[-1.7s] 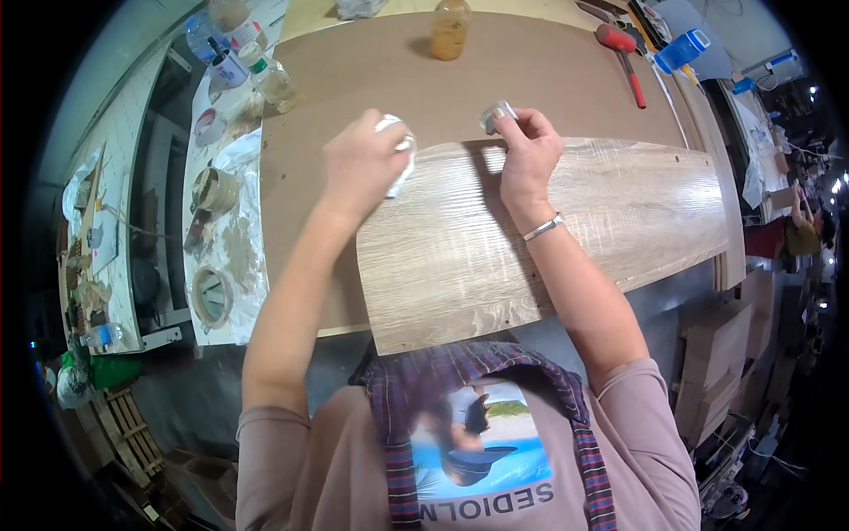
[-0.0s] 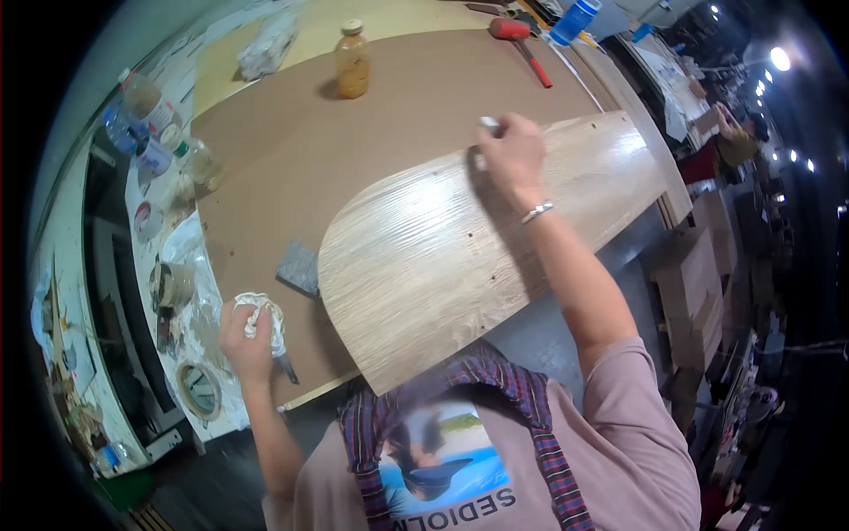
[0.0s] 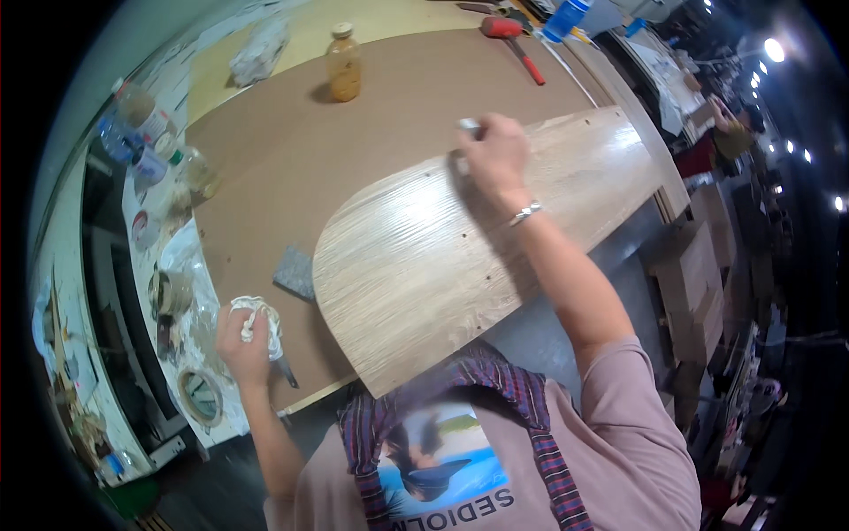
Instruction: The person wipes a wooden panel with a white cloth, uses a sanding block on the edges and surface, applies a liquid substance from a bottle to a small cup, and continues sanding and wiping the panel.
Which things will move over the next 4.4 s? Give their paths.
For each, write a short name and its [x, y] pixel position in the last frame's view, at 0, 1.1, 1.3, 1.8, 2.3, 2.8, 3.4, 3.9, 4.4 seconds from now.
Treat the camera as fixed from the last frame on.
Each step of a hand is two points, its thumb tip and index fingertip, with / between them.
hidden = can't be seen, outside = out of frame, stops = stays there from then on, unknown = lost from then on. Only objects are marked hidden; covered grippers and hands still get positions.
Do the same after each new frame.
white cloth: [259, 323] [528, 162] [538, 153] [556, 116] [594, 107] [582, 95] [410, 121] [483, 150] [505, 107]
small grey sanding block: [468, 127] [617, 96] [606, 96] [629, 114] stops
left hand: [260, 317]/[252, 318] [525, 155]/[523, 154] [537, 148]/[535, 147] [556, 123]/[558, 111] [597, 105]/[591, 101] [604, 105]/[601, 102] [410, 143]/[390, 109] [466, 156]/[452, 133] [493, 87]/[491, 93]
right hand: [461, 131]/[473, 139] [613, 97]/[616, 100] [609, 95]/[611, 100] [629, 112]/[627, 112] [635, 112]/[634, 113] [630, 114]/[628, 113] [634, 115]/[631, 117] stops

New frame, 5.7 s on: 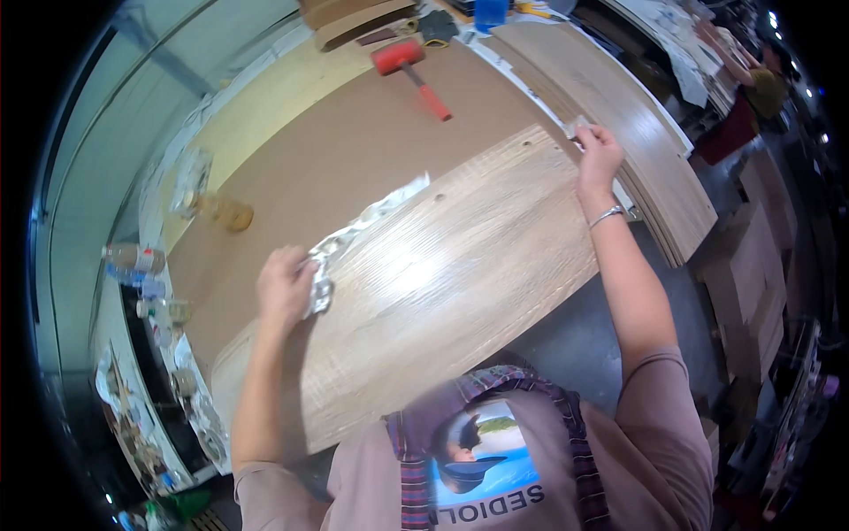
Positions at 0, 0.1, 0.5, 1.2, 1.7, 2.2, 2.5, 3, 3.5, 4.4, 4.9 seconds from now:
white cloth: [342, 246] [292, 282] [277, 296] [209, 361] [236, 311] [427, 196] [427, 198] [428, 196] [425, 198] [602, 174] [557, 158]
small grey sanding block: [576, 127] [581, 132] [583, 126] [586, 125] [571, 128] [556, 114] [541, 113] [560, 126] [609, 200] [599, 281] [591, 277]
left hand: [316, 256]/[314, 254] [268, 274]/[272, 274] [247, 283]/[245, 259] [203, 365]/[198, 350] [225, 312]/[225, 297] [428, 204]/[414, 181] [426, 205]/[413, 181] [426, 204]/[414, 181] [422, 202]/[409, 181] [594, 222]/[604, 191] [567, 164]/[570, 146]
right hand: [581, 126]/[580, 129] [583, 125]/[582, 128] [588, 121]/[586, 127] [592, 121]/[592, 125] [579, 122]/[578, 126] [559, 114]/[556, 106] [543, 116]/[538, 105] [561, 135]/[554, 125] [609, 200]/[602, 190] [605, 284]/[605, 270] [601, 287]/[601, 260]

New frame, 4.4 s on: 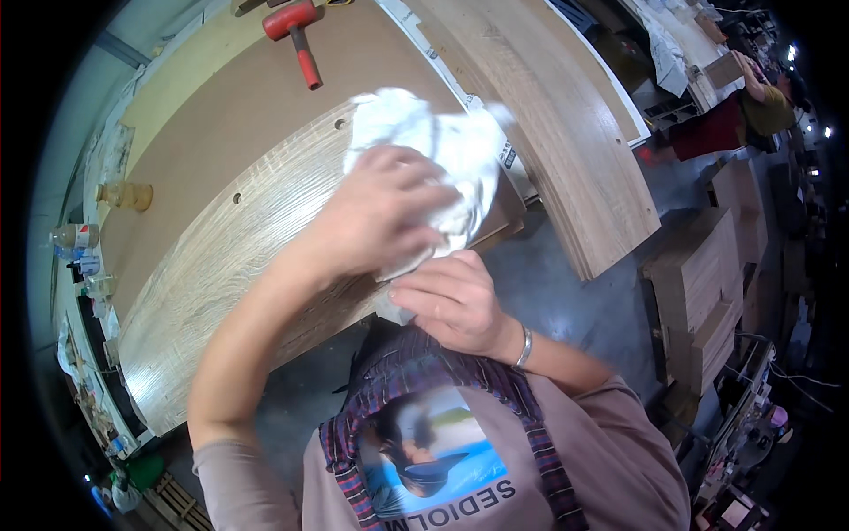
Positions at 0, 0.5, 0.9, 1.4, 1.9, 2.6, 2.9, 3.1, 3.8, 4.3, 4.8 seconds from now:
white cloth: [435, 159] [388, 136] [333, 86] [451, 234] [279, 247] [232, 299] [227, 298] [226, 299] [221, 299] [221, 301] [222, 313]
small grey sanding block: [394, 309] [391, 301] [397, 300] [410, 292] [442, 244] [373, 348] [308, 364] [316, 355] [410, 301] [459, 278] [356, 340]
left hand: [416, 224]/[434, 183] [405, 143]/[410, 120] [331, 50]/[342, 32] [451, 204]/[451, 170] [250, 220]/[239, 206] [207, 285]/[196, 261] [202, 283]/[196, 267] [204, 285]/[197, 268] [201, 286]/[196, 272] [197, 285]/[193, 270] [193, 296]/[191, 283]
right hand: [414, 311]/[397, 300] [416, 310]/[400, 283] [416, 307]/[405, 282] [424, 296]/[416, 279] [447, 252]/[448, 226] [366, 347]/[378, 346] [308, 362]/[312, 367] [316, 353]/[321, 357] [398, 299]/[413, 303] [441, 278]/[458, 283] [354, 334]/[365, 339]

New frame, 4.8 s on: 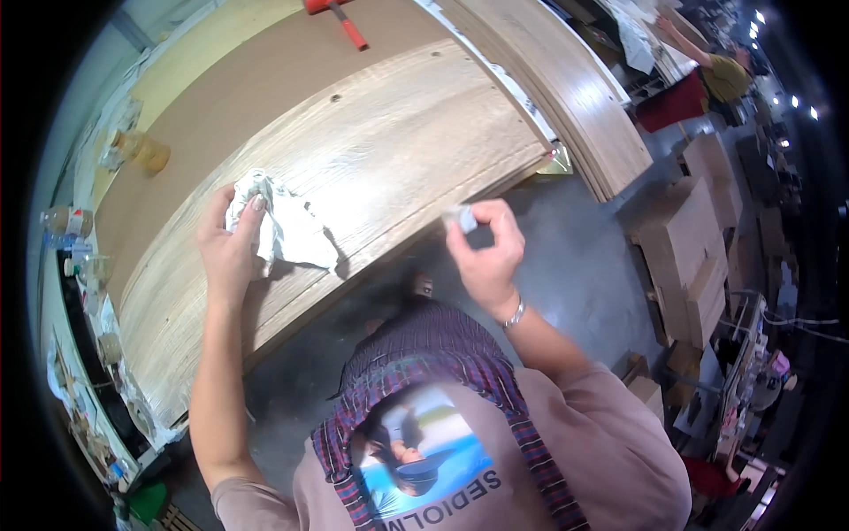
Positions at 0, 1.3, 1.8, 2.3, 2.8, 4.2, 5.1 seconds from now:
white cloth: [284, 226] [181, 264] [177, 277] [218, 403] [288, 321] [243, 303] [539, 159]
small grey sanding block: [462, 219] [172, 435] [186, 428] [360, 418] [320, 171] [153, 285] [170, 274]
left hand: [252, 202]/[247, 193] [159, 257]/[153, 235] [153, 270]/[148, 247] [213, 406]/[202, 392] [295, 347]/[286, 321] [154, 288]/[144, 280] [167, 284]/[159, 274]
right hand: [457, 216]/[475, 213] [182, 439]/[172, 434] [195, 427]/[182, 427] [357, 417]/[368, 417] [320, 174]/[322, 167] [250, 353]/[223, 319] [519, 159]/[518, 156]

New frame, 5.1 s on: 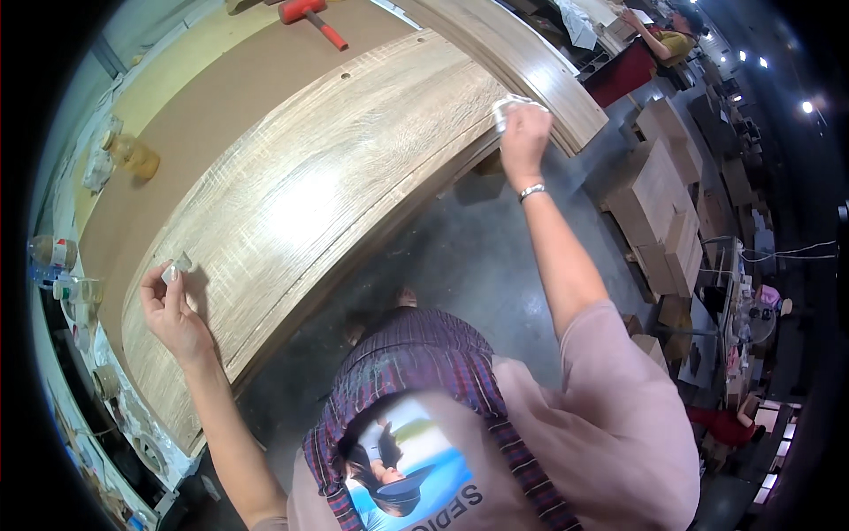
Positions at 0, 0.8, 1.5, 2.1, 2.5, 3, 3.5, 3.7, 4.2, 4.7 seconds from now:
white cloth: [512, 112] [530, 112] [519, 109] [324, 252] [410, 193] [435, 126] [420, 60] [448, 44] [421, 56] [536, 97]
small grey sanding block: [176, 268] [174, 279] [178, 280] [171, 280] [174, 279] [175, 280] [234, 215] [239, 205] stops
left hand: [173, 278]/[164, 270] [171, 283]/[163, 274] [171, 287]/[163, 277] [167, 291]/[159, 280] [172, 288]/[163, 279] [173, 288]/[163, 279] [228, 224]/[213, 216] [230, 223]/[215, 215] [228, 226]/[215, 220] [230, 216]/[214, 205]
right hand: [496, 114]/[495, 112] [539, 102]/[548, 102] [511, 96]/[514, 91] [333, 267]/[331, 263] [409, 217]/[403, 214] [447, 139]/[429, 128] [429, 67]/[418, 62] [446, 37]/[435, 27] [422, 42]/[430, 48] [537, 90]/[525, 79]

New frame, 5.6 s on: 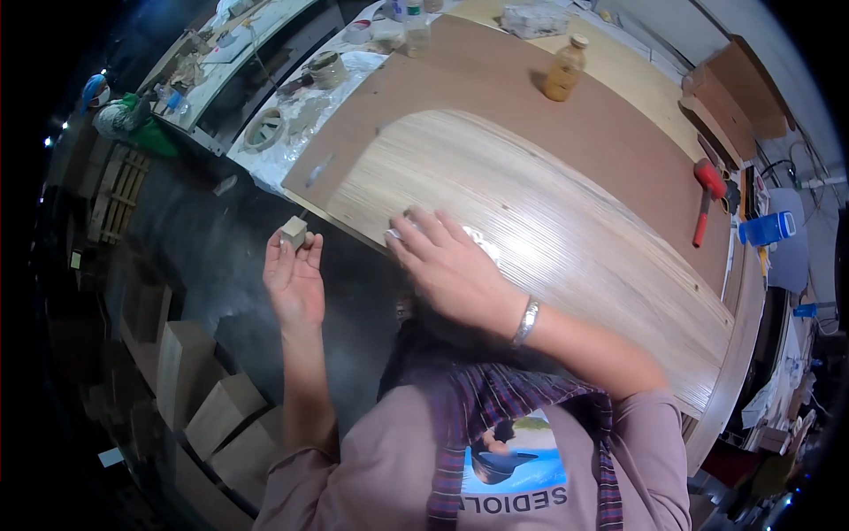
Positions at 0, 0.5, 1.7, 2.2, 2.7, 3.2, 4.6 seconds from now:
white cloth: [475, 246] [380, 202] [395, 143] [310, 257] [295, 213] [285, 189] [342, 190]
small grey sanding block: [293, 232] [309, 158] [316, 151] stops
wooden panel with a rounded corner: [557, 252] [557, 252] [557, 252] [557, 252] [557, 252] [555, 292] [562, 256]
left hand: [286, 242]/[290, 224] [316, 167]/[310, 151] [388, 145]/[396, 127] [302, 258]/[309, 243] [291, 211]/[296, 187] [276, 184]/[278, 159] [334, 184]/[342, 170]
right hand: [418, 271]/[399, 236] [335, 231]/[334, 221] [450, 261]/[462, 208] [450, 285]/[479, 222] [566, 350]/[576, 309] [590, 368]/[596, 336] [607, 212]/[617, 205]

